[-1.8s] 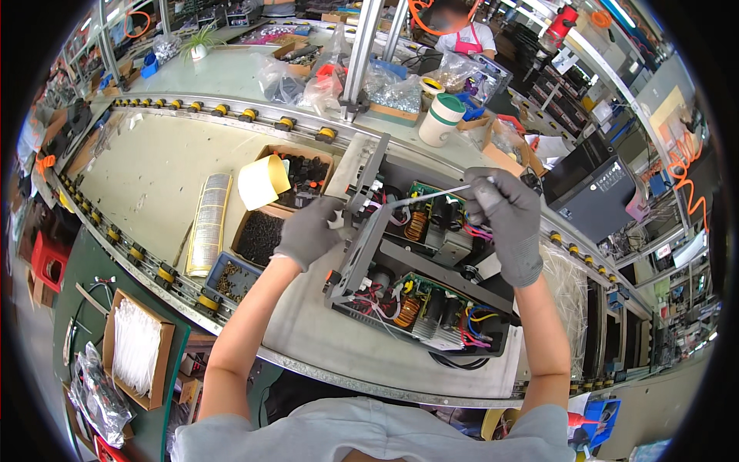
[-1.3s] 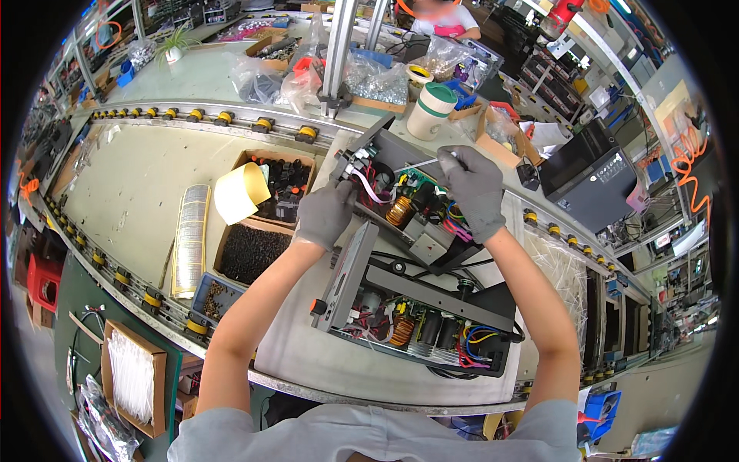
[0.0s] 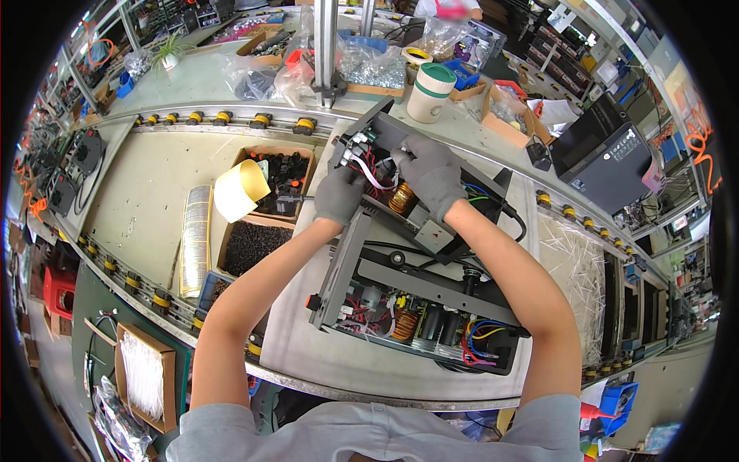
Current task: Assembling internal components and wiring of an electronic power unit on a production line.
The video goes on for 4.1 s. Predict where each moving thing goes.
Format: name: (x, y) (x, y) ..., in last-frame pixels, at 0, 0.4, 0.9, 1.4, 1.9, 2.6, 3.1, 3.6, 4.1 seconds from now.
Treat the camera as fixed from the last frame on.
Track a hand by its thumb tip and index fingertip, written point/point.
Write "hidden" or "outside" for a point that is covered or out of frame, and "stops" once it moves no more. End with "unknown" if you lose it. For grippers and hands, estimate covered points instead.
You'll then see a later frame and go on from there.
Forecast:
open black power unit: (420, 201) (418, 196) (421, 193) (422, 193) (428, 182) (421, 206) stops
orange-handled cutters: hidden hidden hidden hidden hidden outside outside (577, 234) (432, 182)
left hand: (360, 175)/(355, 178) (370, 176)/(369, 170) (383, 169)/(376, 162) (383, 169)/(380, 163) (362, 171)/(370, 156) (326, 129)/(318, 118) (426, 171)/(430, 122) (523, 159)/(515, 133) (373, 205)/(390, 196)
right hand: (398, 154)/(400, 153) (391, 162)/(385, 153) (399, 154)/(387, 147) (396, 154)/(387, 147) (380, 200)/(380, 195) outside outside (483, 193)/(525, 133) (452, 187)/(437, 154)

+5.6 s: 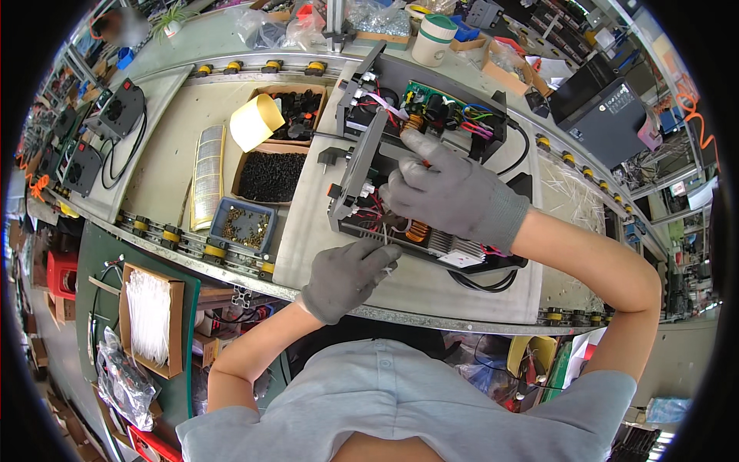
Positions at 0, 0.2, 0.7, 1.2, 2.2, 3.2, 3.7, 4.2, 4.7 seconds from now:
open black power unit: (421, 115) (421, 115) (421, 115) (421, 115) (391, 116) (392, 120) (323, 92) (255, 90) (243, 98)
orange-handled cutters: (389, 216) (391, 219) (656, 352) (573, 421) (558, 425) stops
gray pallet board: (416, 208) (416, 208) (416, 208) (416, 208) (426, 196) (421, 201) (407, 193) (374, 175) (434, 200)
white strip of labels: hidden hidden hidden hidden hidden hidden hidden (462, 275) (446, 270)
left hand: (381, 270)/(394, 253) (382, 258)/(382, 246) (619, 204)/(660, 195) (545, 387)/(561, 380) (321, 88)/(321, 95) (344, 77)/(355, 55) (262, 67)/(270, 48) (198, 73)/(207, 53) (189, 77)/(197, 58)
right hand: (415, 193)/(390, 184) (418, 201)/(407, 193) (643, 348)/(662, 349) (562, 427)/(567, 435) (549, 291)/(555, 286) (524, 287)/(534, 286) (482, 284)/(497, 275) (420, 283)/(433, 267) (491, 283)/(481, 278)

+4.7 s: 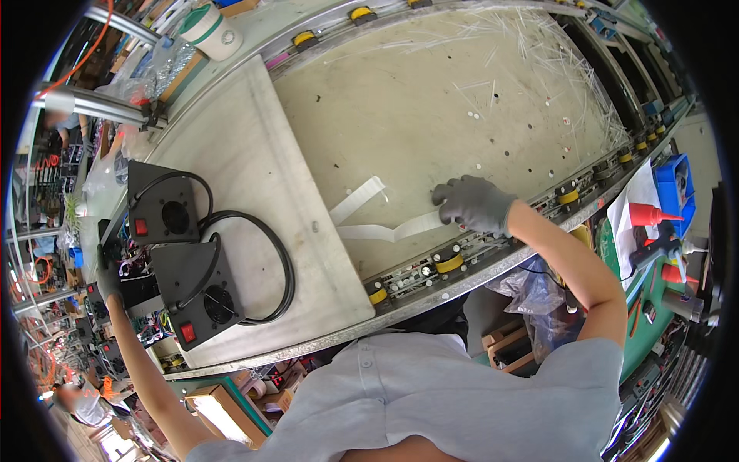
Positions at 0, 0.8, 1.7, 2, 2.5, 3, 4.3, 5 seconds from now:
open black power unit: (152, 222) (199, 162) stops
white strip of labels: (398, 231) (415, 42) (539, 198) (531, 227) (573, 229) (558, 239) (477, 151) (307, 63)
left hand: (109, 258)/(100, 242) (409, 58)/(389, 1) (531, 210)/(529, 195) (526, 236)/(529, 222) (527, 250)/(533, 221) (519, 262)/(526, 232) (480, 187)/(405, 54) (309, 76)/(274, 26)
right hand: (459, 212)/(442, 214) (413, 14)/(394, 5) (570, 212)/(581, 194) (587, 298)/(626, 251) (628, 215)/(628, 203) (622, 212)/(619, 201) (502, 136)/(509, 77) (322, 54)/outside

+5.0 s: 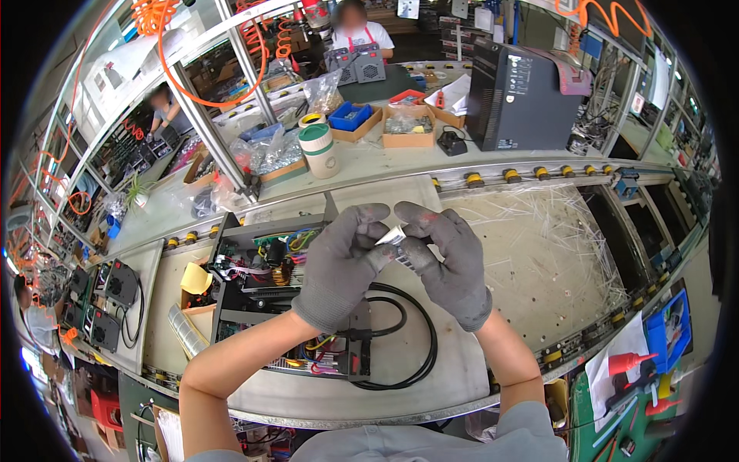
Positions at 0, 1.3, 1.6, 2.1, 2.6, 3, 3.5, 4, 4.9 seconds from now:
open black power unit: (268, 256) (283, 254) stops
white strip of labels: (396, 245) (379, 235) (374, 233) (373, 235) (373, 234) (374, 233) (373, 229) (387, 211) (397, 285)
left hand: (395, 253)/(387, 215) (329, 230)/(317, 189) (335, 241)/(319, 198) (336, 241)/(315, 198) (336, 243)/(316, 198) (333, 243)/(317, 198) (332, 244)/(318, 198) (351, 238)/(324, 198) (369, 297)/(367, 292)
right hand: (406, 247)/(406, 213) (348, 204)/(347, 210) (328, 206)/(327, 211) (327, 206)/(326, 211) (328, 204)/(328, 209) (328, 204)/(328, 209) (326, 203)/(330, 208) (374, 193)/(383, 206) (374, 284)/(372, 275)

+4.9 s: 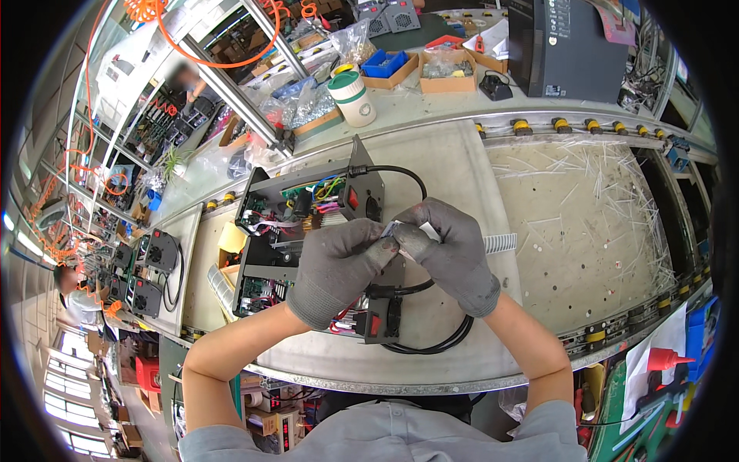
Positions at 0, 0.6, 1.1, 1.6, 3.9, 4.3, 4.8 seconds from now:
open black power unit: (318, 295) (331, 293) (332, 291) (333, 289) (264, 330) (238, 318) (258, 310)
white strip of labels: (427, 237) (415, 269) (411, 270) (419, 265) (553, 250) stops
small pink blade tool: hidden hidden hidden hidden hidden (306, 334) (301, 289)
left hand: (392, 249)/(391, 243) (371, 297)/(364, 240) (373, 298)/(364, 240) (374, 295)/(369, 237) (279, 336)/(281, 297) (304, 348)/(283, 321) (284, 322)/(270, 295)
right hand: (399, 234)/(397, 223) (387, 251)/(385, 258) (385, 253)/(388, 263) (387, 249)/(399, 256) (598, 407)/(612, 381) (322, 330)/(313, 320) (311, 287)/(304, 283)

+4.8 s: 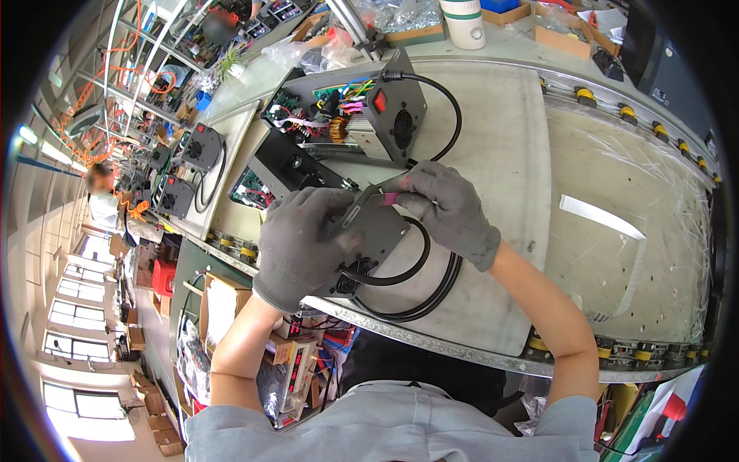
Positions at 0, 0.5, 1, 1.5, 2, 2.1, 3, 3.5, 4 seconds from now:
open black power unit: (326, 214) (327, 214) (327, 215) (330, 212) (329, 211) (329, 211) (327, 217) (352, 233) (416, 240)
small pink blade tool: (387, 199) (383, 202) (387, 219) (379, 204) (376, 203) (376, 202) (485, 166) hidden hidden
left hand: (356, 238)/(343, 197) (351, 231)/(344, 207) (362, 230)/(346, 210) (370, 251)/(348, 212) (371, 245)/(348, 212) (369, 244)/(348, 214) (355, 210)/(340, 214) (413, 195)/(395, 188) (269, 169)/(290, 152)
right hand: (402, 198)/(394, 192) (397, 206)/(389, 197) (401, 223)/(395, 216) (396, 204)/(388, 198) (395, 201)/(386, 193) (395, 202)/(385, 193) (501, 172)/(501, 163) unknown

